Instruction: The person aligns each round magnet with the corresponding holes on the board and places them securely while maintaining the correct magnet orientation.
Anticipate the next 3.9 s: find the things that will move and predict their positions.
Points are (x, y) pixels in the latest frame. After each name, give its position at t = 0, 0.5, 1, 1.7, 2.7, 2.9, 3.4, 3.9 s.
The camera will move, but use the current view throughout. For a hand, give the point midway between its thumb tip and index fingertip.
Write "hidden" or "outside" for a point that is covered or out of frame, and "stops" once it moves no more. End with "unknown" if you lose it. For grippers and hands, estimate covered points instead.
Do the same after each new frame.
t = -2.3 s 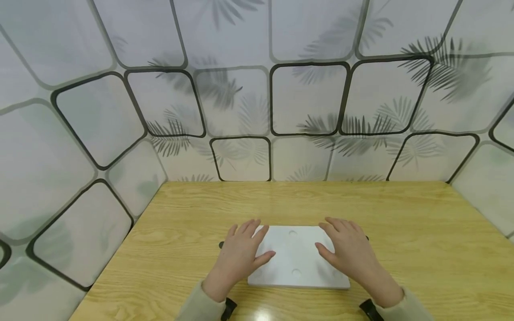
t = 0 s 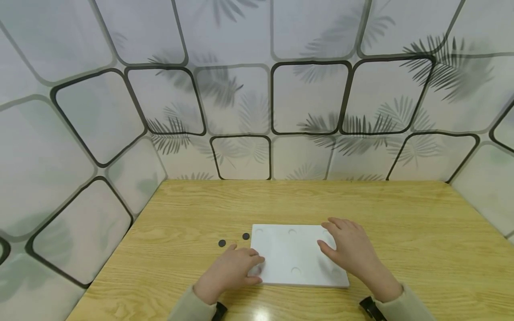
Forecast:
right hand: (321, 233) (322, 233) (335, 234) (341, 241) (345, 253) (345, 254) (347, 260) (348, 261)

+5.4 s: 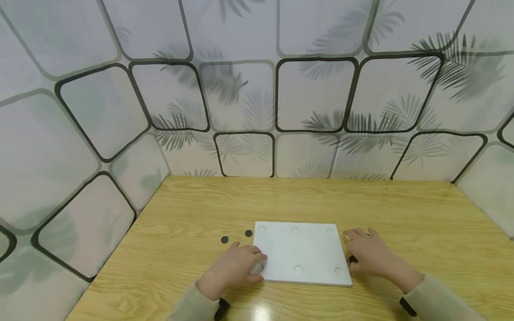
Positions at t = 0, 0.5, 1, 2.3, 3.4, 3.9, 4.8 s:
round black magnet: (353, 259) (352, 259) (347, 261) (341, 268) stops
right hand: (355, 261) (353, 261) (350, 263) (345, 268) (343, 271) stops

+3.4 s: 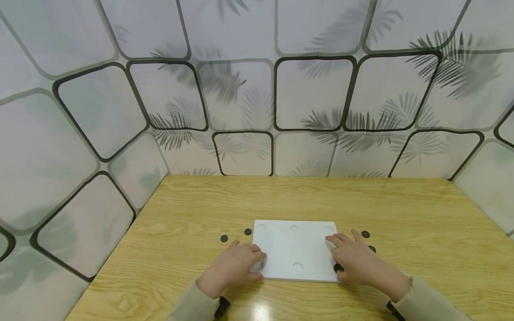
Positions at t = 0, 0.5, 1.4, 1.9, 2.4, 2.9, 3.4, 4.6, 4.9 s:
right hand: (342, 268) (341, 269) (341, 269) (339, 264) (342, 258) (354, 254) (368, 254) stops

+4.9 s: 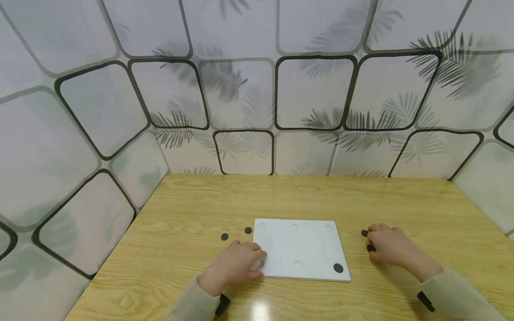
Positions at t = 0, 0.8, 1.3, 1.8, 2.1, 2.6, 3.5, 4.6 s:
round black magnet: (370, 248) (370, 249) (369, 247) (358, 244) (352, 242) (343, 239) (332, 227) (329, 228)
right hand: (370, 252) (373, 253) (371, 250) (361, 246) (354, 244) (345, 242) (334, 229) (330, 229)

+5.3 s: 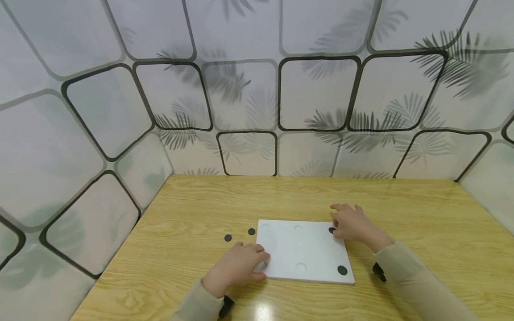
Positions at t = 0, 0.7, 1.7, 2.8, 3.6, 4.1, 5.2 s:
right hand: (336, 231) (350, 229) (365, 231) (366, 236) (370, 236) stops

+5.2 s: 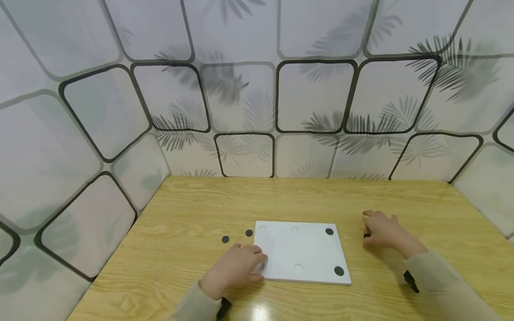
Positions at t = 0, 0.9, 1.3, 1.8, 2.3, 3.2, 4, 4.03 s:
round black magnet: (367, 235) (347, 239) (336, 242) (319, 243) (304, 249) (296, 264) stops
right hand: (367, 237) (349, 241) (338, 244) (320, 247) (306, 252) (299, 267) (300, 271) (300, 271)

